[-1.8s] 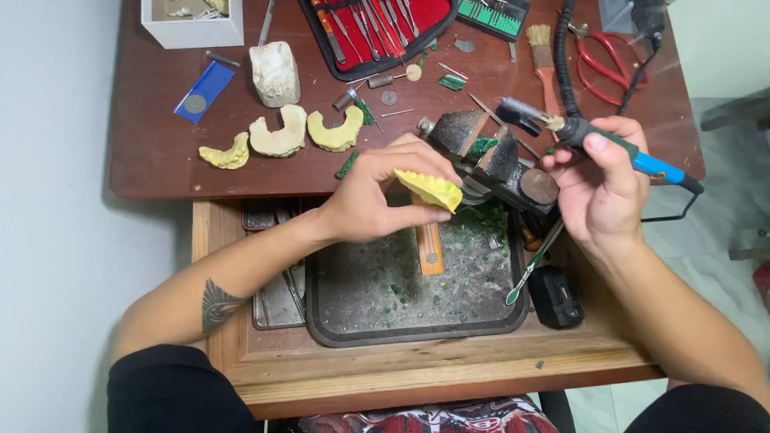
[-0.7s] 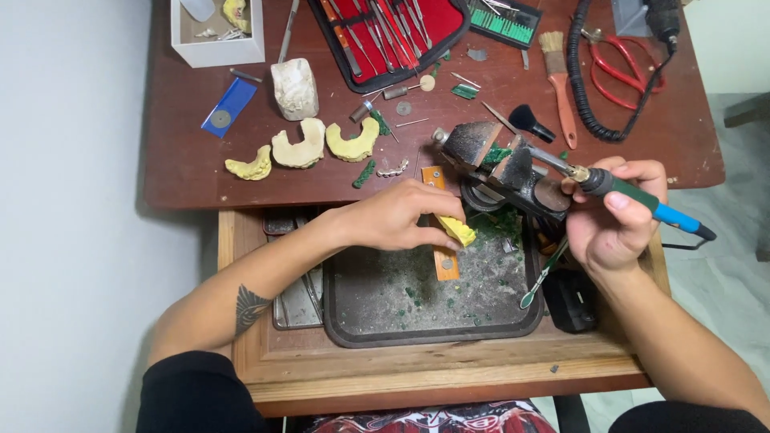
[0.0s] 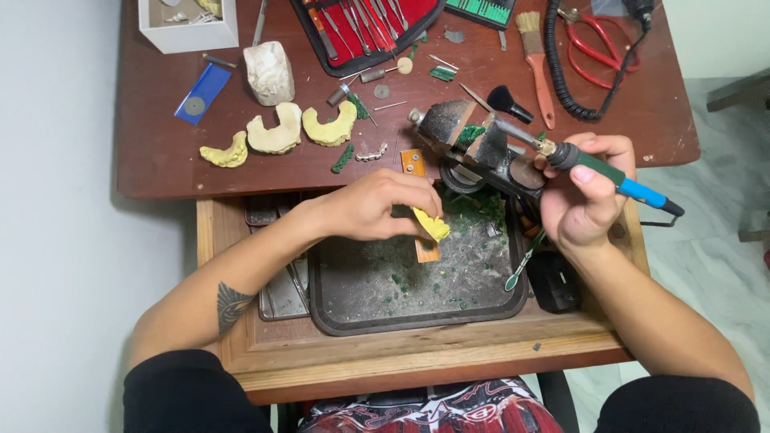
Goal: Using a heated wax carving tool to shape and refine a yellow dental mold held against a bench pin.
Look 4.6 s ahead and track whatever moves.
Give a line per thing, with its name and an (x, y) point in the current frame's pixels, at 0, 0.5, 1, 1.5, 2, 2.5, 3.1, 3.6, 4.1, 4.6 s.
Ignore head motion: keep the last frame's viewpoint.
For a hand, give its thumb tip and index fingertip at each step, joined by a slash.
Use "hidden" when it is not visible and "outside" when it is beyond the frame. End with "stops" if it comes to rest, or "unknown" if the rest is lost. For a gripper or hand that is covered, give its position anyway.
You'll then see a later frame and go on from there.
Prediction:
yellow dental mold: (432, 224) (430, 222) (425, 222) (428, 228) (430, 223) (419, 205) (432, 181) stops
blue and green heated wax tool: (596, 170) (597, 175) (597, 178) (594, 138) (591, 147) (602, 153) (586, 166) (600, 162) stops
left hand: (430, 237)/(434, 224) (432, 233)/(434, 221) (423, 232)/(430, 219) (428, 238)/(434, 226) (433, 238)/(438, 223) (431, 214)/(422, 204) (434, 193)/(441, 173) (430, 195)/(439, 174) stops
right hand: (577, 172)/(588, 152) (580, 180)/(592, 158) (573, 176)/(586, 160) (578, 137)/(584, 123) (574, 147)/(580, 129) (581, 156)/(593, 136) (567, 172)/(575, 152) (580, 164)/(591, 147) stops

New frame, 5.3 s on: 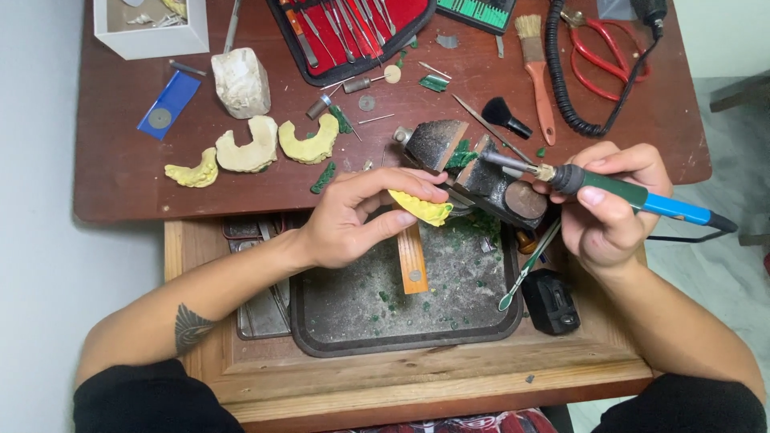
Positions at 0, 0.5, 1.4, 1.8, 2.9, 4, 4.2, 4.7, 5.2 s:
yellow dental mold: (422, 208) (424, 211) (424, 205) (424, 204) (421, 196) (422, 196) (421, 196) (427, 219) (413, 227)
blue and green heated wax tool: (608, 189) (607, 188) (607, 188) (613, 192) (582, 217) (584, 217) (585, 216) (596, 206) (597, 203)
left hand: (414, 216)/(431, 196) (416, 218)/(432, 196) (412, 212)/(424, 188) (412, 212)/(423, 188) (410, 206)/(413, 181) (411, 206)/(415, 180) (410, 205)/(413, 179) (414, 231)/(417, 220) (396, 246)/(401, 239)
right hand: (586, 191)/(597, 172) (585, 189)/(598, 171) (586, 187)/(599, 171) (592, 193)/(604, 173) (556, 229)/(570, 201) (558, 228)/(572, 201) (559, 228)/(574, 201) (580, 218)/(590, 191) (580, 214)/(591, 190)

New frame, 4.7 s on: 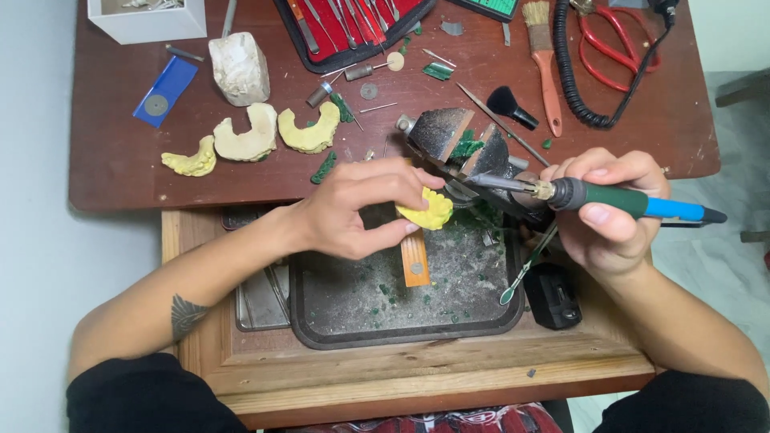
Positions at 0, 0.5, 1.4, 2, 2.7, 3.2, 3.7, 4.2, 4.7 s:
yellow dental mold: (430, 210) (415, 219) (410, 219) (410, 219) (410, 219) (410, 219) (410, 219) (409, 220) (412, 189)
blue and green heated wax tool: (605, 198) (606, 196) (603, 184) (605, 182) (607, 187) (606, 188) (615, 180) stops
left hand: (416, 222)/(420, 212) (398, 238)/(403, 231) unknown
right hand: (587, 211)/(599, 183) (587, 207)/(600, 182) (593, 195)/(596, 169) (591, 193)/(595, 168) (592, 197)/(594, 172) (591, 197)/(596, 175) (593, 184)/(606, 164) (583, 179)/(599, 162) (585, 180)/(601, 161)

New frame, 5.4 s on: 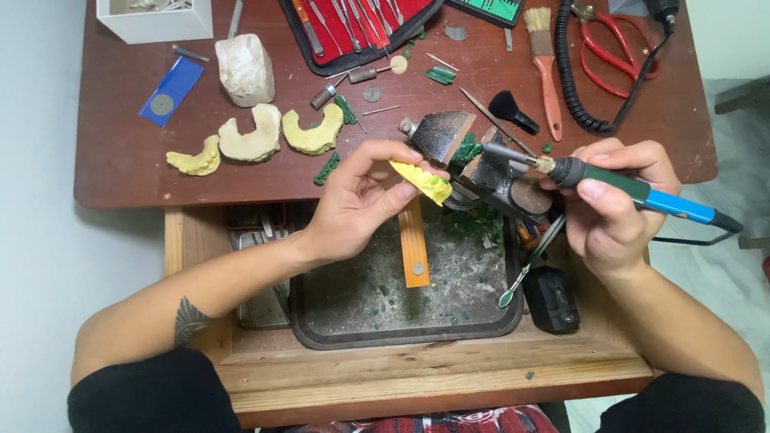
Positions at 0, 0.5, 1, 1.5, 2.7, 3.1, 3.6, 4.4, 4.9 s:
blue and green heated wax tool: (612, 185) (615, 191) (587, 203) stops
right hand: (587, 184)/(602, 168) (596, 196)/(606, 175) (564, 212)/(577, 188) stops

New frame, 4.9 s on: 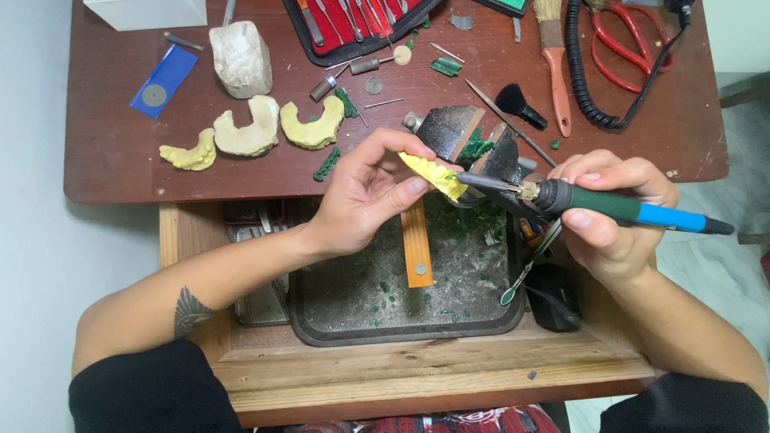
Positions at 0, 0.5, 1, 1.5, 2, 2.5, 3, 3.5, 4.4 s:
yellow dental mold: (436, 176) (435, 176) (436, 175) (435, 175) (434, 175) (434, 175) (435, 174) (426, 179) (426, 195)
blue and green heated wax tool: (598, 203) (599, 202) (600, 201) (601, 202) (601, 202) (604, 202) (604, 201) (627, 182) (632, 184)
left hand: (423, 183)/(428, 159) (423, 183)/(429, 158) (422, 184)/(428, 159) (422, 184)/(429, 159) (422, 182)/(429, 157) (421, 184)/(427, 157) (421, 181)/(428, 156) (409, 178)/(432, 141) (431, 228)/(435, 151)
right hand: (571, 215)/(588, 188) (572, 211)/(588, 186) (573, 211)/(590, 186) (571, 211)/(589, 186) (573, 212)/(591, 187) (575, 208)/(593, 187) (574, 207)/(596, 186) (614, 188)/(628, 162) (612, 190)/(627, 165)

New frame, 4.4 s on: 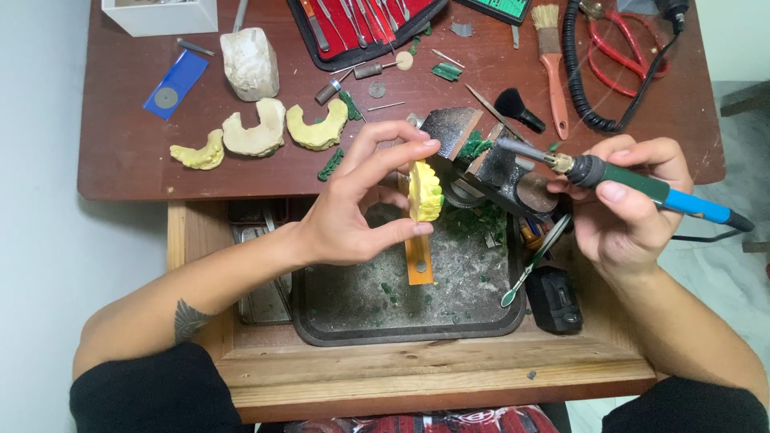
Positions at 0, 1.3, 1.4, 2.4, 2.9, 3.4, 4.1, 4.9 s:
blue and green heated wax tool: (626, 183) (622, 185) (622, 185) (592, 216) stops
left hand: (430, 225)/(433, 149) (433, 230)/(433, 173) stops
right hand: (606, 189)/(620, 165) (596, 185)/(615, 168) (594, 185)/(614, 169) (566, 228)/(584, 200) (563, 226)/(581, 201) (562, 227)/(583, 200) (560, 228)/(581, 200) (565, 224)/(584, 199)

